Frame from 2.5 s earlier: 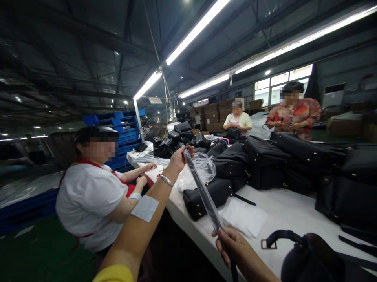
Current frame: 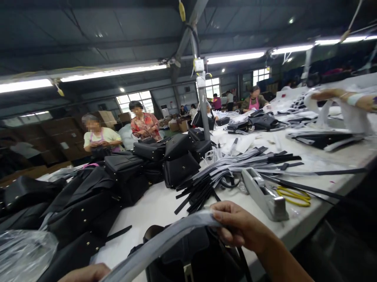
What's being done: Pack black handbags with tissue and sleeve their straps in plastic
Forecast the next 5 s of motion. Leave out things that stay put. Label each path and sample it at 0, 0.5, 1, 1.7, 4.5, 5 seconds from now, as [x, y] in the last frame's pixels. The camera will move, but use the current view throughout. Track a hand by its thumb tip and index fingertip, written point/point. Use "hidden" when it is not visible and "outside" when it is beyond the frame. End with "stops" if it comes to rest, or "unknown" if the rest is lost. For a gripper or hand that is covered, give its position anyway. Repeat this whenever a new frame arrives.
long black strap: [171, 233] [172, 214] [219, 187] [268, 159] [99, 254] hidden
translucent plastic strap sleeve: [162, 239] [164, 221] [208, 194] [258, 163] outside [17, 188]
right hand: [212, 213]/[216, 226] [217, 195]/[218, 205] [277, 185]/[278, 196] unknown

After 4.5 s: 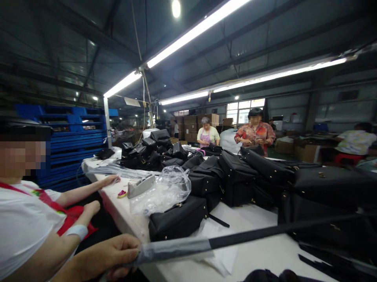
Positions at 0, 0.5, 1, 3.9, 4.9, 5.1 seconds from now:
translucent plastic strap sleeve: [174, 248] [190, 149] [193, 173] stops
left hand: [142, 252]/[135, 270] [194, 145]/[192, 146] [352, 209]/[348, 186] [323, 213]/[320, 208] unknown

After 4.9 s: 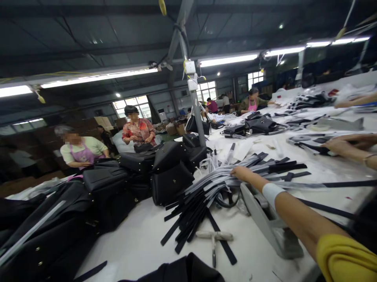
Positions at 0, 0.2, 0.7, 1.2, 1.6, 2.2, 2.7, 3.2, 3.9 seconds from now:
black strap in plastic sleeve: hidden hidden [199, 171] [175, 191] [112, 224] outside hidden outside outside
right hand: [230, 176]/[231, 173] [230, 174]/[232, 172] [210, 162]/[203, 161] [205, 178]/[198, 174] [182, 210]/[177, 220] outside unknown

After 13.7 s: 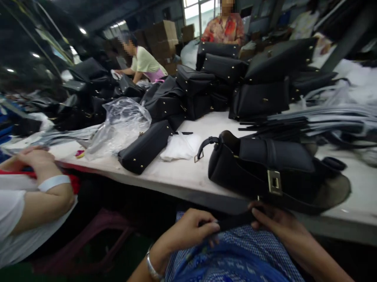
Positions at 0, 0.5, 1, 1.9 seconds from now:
black strap in plastic sleeve: [233, 222] [246, 231] [244, 233] [241, 246]
left hand: [221, 227]/[219, 238] [215, 236]/[210, 245] [204, 231]/[214, 226] [197, 248]/[208, 239]
right hand: [253, 209]/[250, 209] [291, 222]/[278, 218] [289, 238]/[278, 232] [288, 254]/[279, 246]

